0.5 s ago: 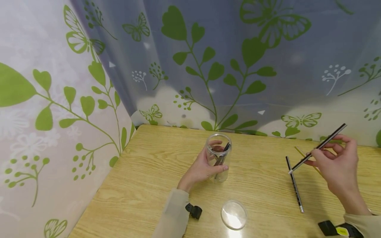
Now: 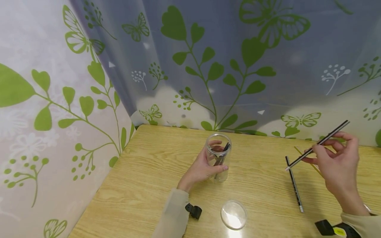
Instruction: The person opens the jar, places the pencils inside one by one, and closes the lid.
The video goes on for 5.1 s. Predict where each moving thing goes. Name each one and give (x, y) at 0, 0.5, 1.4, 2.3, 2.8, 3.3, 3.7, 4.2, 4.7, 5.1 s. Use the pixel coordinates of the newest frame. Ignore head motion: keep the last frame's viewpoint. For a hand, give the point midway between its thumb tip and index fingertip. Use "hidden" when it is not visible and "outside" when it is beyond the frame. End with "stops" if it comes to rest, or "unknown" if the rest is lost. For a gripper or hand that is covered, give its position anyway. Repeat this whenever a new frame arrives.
black pencil with silver end: (317, 145) (314, 141) (307, 132) (291, 129) (281, 130) (275, 126) (266, 121) (255, 118) (244, 119) (235, 129)
right hand: (315, 139) (312, 135) (314, 120) (302, 117) (296, 117) (291, 114) (282, 109) (264, 108) (248, 107) (236, 116)

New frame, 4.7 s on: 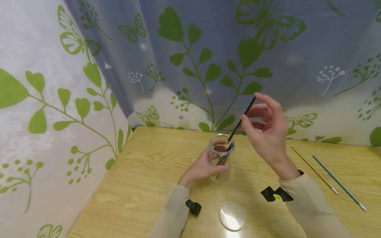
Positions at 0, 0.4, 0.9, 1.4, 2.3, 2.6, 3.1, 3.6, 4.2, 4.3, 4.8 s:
black pencil with silver end: (242, 120) (233, 130) (229, 137) (226, 141) (222, 154) (221, 156) stops
right hand: (246, 108) (234, 117) (228, 124) (224, 127) (216, 137) (215, 140) (215, 140) (217, 141) (218, 139) (218, 139) (225, 137)

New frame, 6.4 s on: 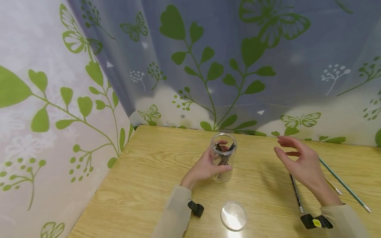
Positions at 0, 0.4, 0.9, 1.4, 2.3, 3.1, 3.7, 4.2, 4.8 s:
dark blue striped pencil: (295, 185) (295, 185) (295, 185) (295, 185) (293, 186) (296, 183) (303, 174) (306, 159) (309, 142)
right hand: (272, 143) (280, 147) (282, 154) (284, 164) (279, 172) (282, 171) (292, 162) (301, 152) (305, 140)

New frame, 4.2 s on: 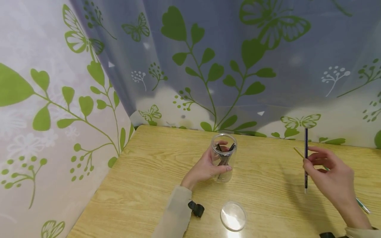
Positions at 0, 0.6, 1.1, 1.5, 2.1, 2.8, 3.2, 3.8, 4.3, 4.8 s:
dark blue striped pencil: (306, 160) (309, 143) (310, 134) (307, 127) (304, 115) (298, 98) (281, 102) (259, 110) (247, 116) (240, 121)
right hand: (300, 153) (304, 140) (306, 132) (302, 127) (298, 116) (292, 102) (278, 105) (256, 113) (245, 117) (240, 118)

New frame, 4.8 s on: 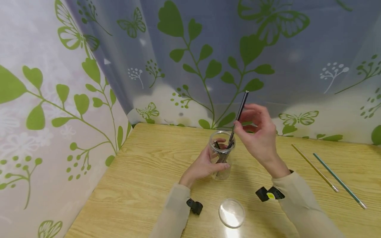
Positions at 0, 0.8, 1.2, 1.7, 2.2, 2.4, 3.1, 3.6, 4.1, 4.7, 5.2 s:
dark blue striped pencil: (238, 119) (235, 120) (235, 122) (232, 131) (226, 144) (225, 146) (223, 152) stops
right hand: (238, 116) (237, 112) (236, 114) (232, 119) (224, 128) (222, 131) (218, 136) (217, 140) (218, 140) (216, 137) (221, 138)

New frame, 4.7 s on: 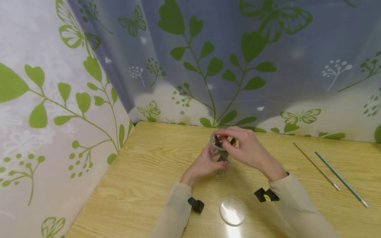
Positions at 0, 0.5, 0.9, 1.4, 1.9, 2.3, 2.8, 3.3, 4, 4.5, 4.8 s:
right hand: (217, 136) (222, 137) (230, 138) (243, 140) (264, 145) (274, 149) (281, 154) (292, 157) (307, 163) (310, 168) (312, 170)

